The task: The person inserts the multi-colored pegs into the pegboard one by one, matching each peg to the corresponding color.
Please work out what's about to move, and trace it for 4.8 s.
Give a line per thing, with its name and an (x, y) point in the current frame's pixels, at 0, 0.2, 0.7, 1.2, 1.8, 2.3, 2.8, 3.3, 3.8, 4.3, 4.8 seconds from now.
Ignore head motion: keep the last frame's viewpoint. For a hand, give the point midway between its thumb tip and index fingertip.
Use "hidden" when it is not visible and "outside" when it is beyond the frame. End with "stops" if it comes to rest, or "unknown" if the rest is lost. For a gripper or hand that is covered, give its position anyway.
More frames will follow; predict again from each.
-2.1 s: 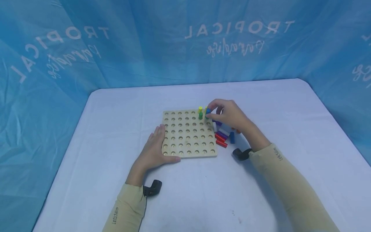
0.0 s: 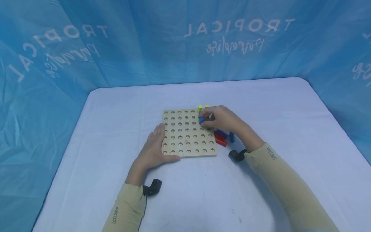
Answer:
blue peg: (232, 137) (232, 137) (232, 137) (232, 137) (232, 135) (232, 133) (232, 132) (230, 124) (220, 118) (211, 117) (209, 118)
right hand: (201, 122) (202, 120) (217, 123) (228, 131) (230, 137) (231, 137) (232, 135) (230, 126) (220, 120) (211, 119) (209, 120)

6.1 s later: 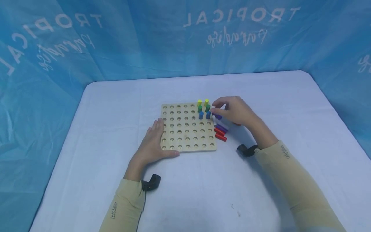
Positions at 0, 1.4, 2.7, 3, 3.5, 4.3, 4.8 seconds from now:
purple peg: (218, 117) (218, 113) (216, 110) (209, 113) (203, 120) stops
right hand: (213, 111) (217, 116) (215, 113) (210, 117) (203, 123) (202, 126) (206, 121)

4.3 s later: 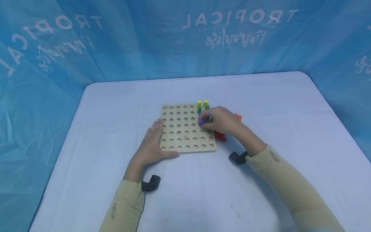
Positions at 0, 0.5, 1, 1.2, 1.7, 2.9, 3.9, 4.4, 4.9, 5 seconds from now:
purple peg: (221, 129) (221, 129) (221, 129) (221, 129) (220, 128) (216, 119) (210, 121) stops
right hand: (201, 126) (205, 121) (218, 128) (220, 130) (220, 132) (217, 123) (210, 124) (209, 125) (213, 121) (214, 120)

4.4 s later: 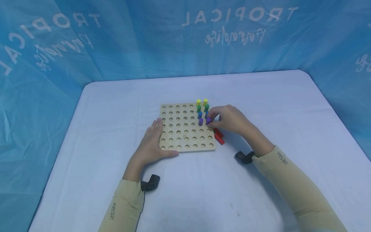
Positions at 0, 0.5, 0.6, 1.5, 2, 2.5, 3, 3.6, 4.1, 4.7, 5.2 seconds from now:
white peg: hidden hidden hidden (214, 120) (215, 118) (215, 116) (213, 118) (203, 125) (202, 127) stops
right hand: (209, 125) (212, 121) (213, 119) (215, 121) (215, 120) (215, 117) (212, 121) (202, 128) (201, 130) (200, 132) (207, 120)

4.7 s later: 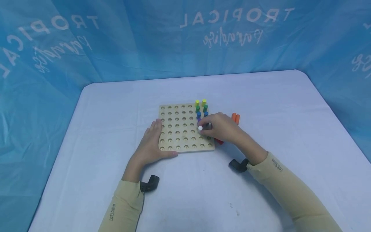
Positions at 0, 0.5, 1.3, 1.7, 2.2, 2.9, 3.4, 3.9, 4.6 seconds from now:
white peg: hidden hidden (224, 121) (222, 120) (220, 116) (213, 124) (208, 127) stops
right hand: (199, 132) (206, 120) (224, 122) (222, 121) (220, 119) (213, 126) (208, 129) (208, 131) (217, 131)

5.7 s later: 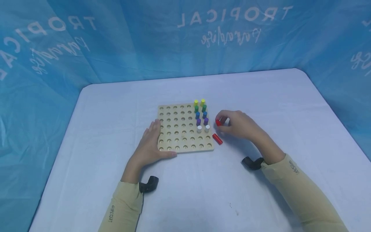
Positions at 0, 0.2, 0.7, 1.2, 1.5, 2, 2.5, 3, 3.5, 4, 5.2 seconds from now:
red peg: (218, 123) (218, 122) (217, 123) (210, 127) (203, 132) (201, 134) (200, 135) stops
red peg: (217, 139) (217, 139) (217, 139) (217, 139) (217, 139) (217, 139) (217, 139) (217, 139) (217, 139) (217, 138) (217, 129)
right hand: (218, 127) (219, 126) (216, 125) (209, 130) (202, 136) (201, 137) (200, 139) (200, 140) (203, 133) (216, 137) (217, 131)

